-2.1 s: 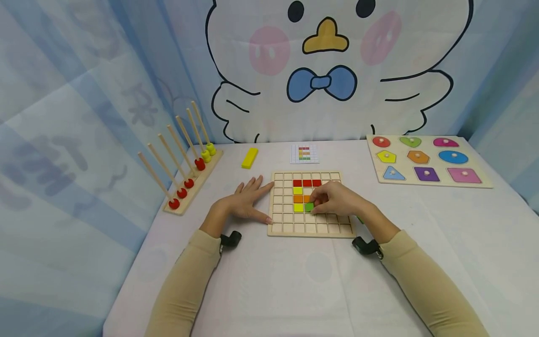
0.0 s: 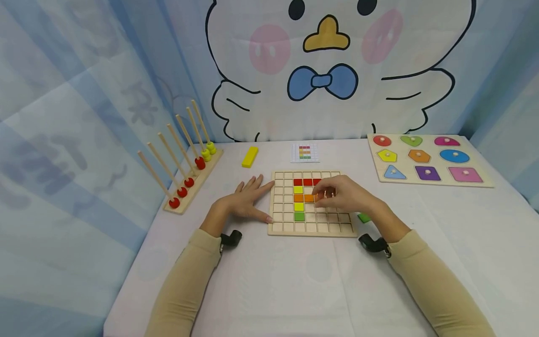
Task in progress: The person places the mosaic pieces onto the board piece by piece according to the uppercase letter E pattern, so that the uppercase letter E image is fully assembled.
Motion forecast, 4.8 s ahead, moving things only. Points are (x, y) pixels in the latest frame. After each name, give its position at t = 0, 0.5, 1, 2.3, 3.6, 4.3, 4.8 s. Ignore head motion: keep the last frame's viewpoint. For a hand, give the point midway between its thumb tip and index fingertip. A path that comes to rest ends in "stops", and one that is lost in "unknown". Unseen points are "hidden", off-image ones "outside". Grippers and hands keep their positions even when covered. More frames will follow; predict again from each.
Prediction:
green square mosaic tile: (364, 218) (364, 218) (364, 218) (361, 213) (346, 186) (331, 191) (324, 196)
right hand: (316, 201) (337, 192) (350, 198) (358, 214) (348, 185) (333, 192) (326, 198)

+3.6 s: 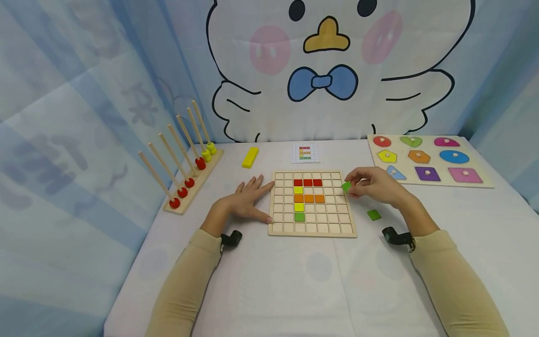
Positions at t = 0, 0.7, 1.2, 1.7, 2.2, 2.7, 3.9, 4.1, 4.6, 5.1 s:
green square mosaic tile: (346, 186) (331, 191) (324, 196) (316, 206) (313, 214) stops
right hand: (348, 185) (333, 192) (326, 198) (318, 208) (315, 215) (314, 217) (314, 214) (318, 208) (333, 196) (349, 195)

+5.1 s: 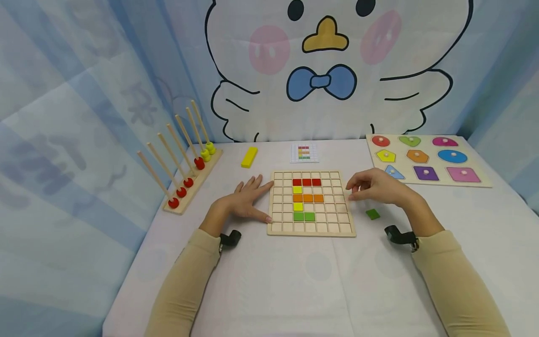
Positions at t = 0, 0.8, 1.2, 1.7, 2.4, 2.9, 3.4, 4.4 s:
green square mosaic tile: (372, 214) (372, 214) (371, 213) (370, 212) (358, 199) (350, 193) (336, 195) (323, 205)
right hand: (348, 194) (369, 207) (369, 214) (368, 213) (358, 195) (349, 188) (336, 194) (326, 206)

